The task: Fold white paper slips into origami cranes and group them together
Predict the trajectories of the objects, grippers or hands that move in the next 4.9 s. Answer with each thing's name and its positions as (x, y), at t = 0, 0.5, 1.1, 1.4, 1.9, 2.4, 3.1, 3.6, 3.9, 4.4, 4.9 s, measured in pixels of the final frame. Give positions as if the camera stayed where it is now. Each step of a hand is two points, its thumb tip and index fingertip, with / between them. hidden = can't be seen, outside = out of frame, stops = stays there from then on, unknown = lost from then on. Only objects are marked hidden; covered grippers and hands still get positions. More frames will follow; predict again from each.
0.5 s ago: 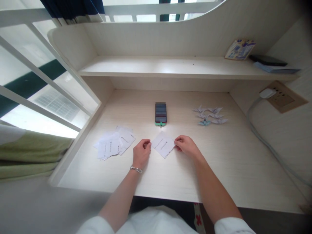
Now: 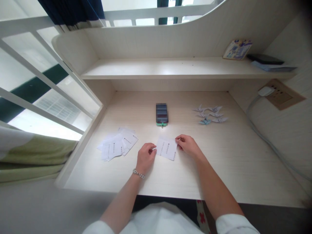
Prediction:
left hand: (155, 150)/(157, 147) (163, 156)/(164, 151) (161, 157)/(163, 151) (162, 155)/(164, 150) (160, 151)/(162, 147) (169, 158)/(166, 148) (163, 151)/(164, 150) (161, 142)/(160, 143) (160, 142)/(157, 139) (159, 142)/(157, 141) (159, 142)/(156, 142)
right hand: (177, 141)/(175, 141) (177, 140)/(176, 139) (178, 140)/(174, 138) (177, 140)/(175, 138) (178, 143)/(175, 138) (177, 148)/(175, 144) (178, 150)/(175, 149) (175, 142)/(175, 143) stops

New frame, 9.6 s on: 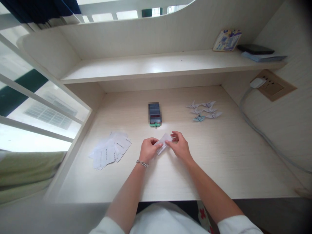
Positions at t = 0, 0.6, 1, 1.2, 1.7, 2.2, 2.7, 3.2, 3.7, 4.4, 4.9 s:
white printed paper slip: (164, 143) (165, 142) (165, 143) (165, 144) (164, 144) (164, 142) (165, 139) (164, 138) (162, 136) (161, 134) (160, 139)
left hand: (163, 144)/(161, 144) (164, 133)/(163, 134) (163, 135)/(162, 135) (162, 136)/(162, 136) (162, 136)/(162, 136) (160, 134)/(161, 135) (164, 139)/(164, 143) (162, 138)/(162, 141) (161, 137)/(161, 139) (159, 134)/(159, 138) (161, 136)/(162, 135)
right hand: (167, 141)/(172, 132) (166, 133)/(167, 133) (166, 134)/(166, 135) (166, 135)/(165, 136) (167, 133)/(167, 134) (165, 137)/(165, 139) (166, 135)/(167, 137) (165, 135)/(166, 139) (164, 136)/(165, 140) (163, 139)/(164, 143) (164, 138)/(164, 140)

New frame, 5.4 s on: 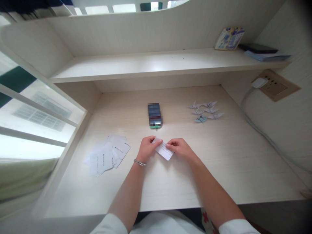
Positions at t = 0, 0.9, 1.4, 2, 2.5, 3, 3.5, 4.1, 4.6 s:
white printed paper slip: (163, 149) (159, 141) (166, 150) (167, 150) (166, 151) (170, 146) (163, 148) (161, 150) (161, 150)
left hand: (161, 141)/(161, 142) (154, 135)/(154, 137) (161, 148)/(163, 149) (162, 148)/(164, 150) (163, 144)/(165, 146) (157, 143)/(158, 144) (161, 143)/(161, 143) stops
right hand: (166, 146)/(166, 148) (170, 139)/(168, 140) (170, 140)/(170, 142) (170, 138)/(170, 140) (169, 140)/(169, 142) (174, 136)/(174, 138) (169, 142)/(168, 143) (169, 145)/(166, 142) (171, 144)/(167, 141)

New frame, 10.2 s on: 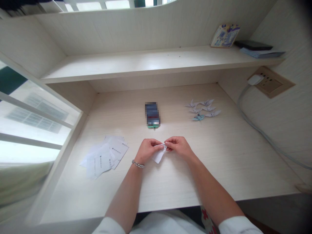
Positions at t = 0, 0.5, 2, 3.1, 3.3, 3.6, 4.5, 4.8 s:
white printed paper slip: (159, 153) (159, 153) (157, 150) (159, 151) (159, 148) (158, 146) (155, 146) (155, 145)
left hand: (164, 146)/(163, 147) (164, 146)/(163, 147) (161, 143)/(161, 145) (162, 145)/(162, 147) (161, 141)/(161, 144) (155, 136)/(157, 140) (154, 140)/(154, 141) (154, 139)/(154, 139)
right hand: (165, 143)/(165, 144) (164, 145)/(164, 144) (171, 138)/(170, 136) (166, 144)/(165, 147) (165, 143)/(165, 147) (165, 142)/(166, 145) (170, 147)/(169, 149) (167, 142)/(166, 144)

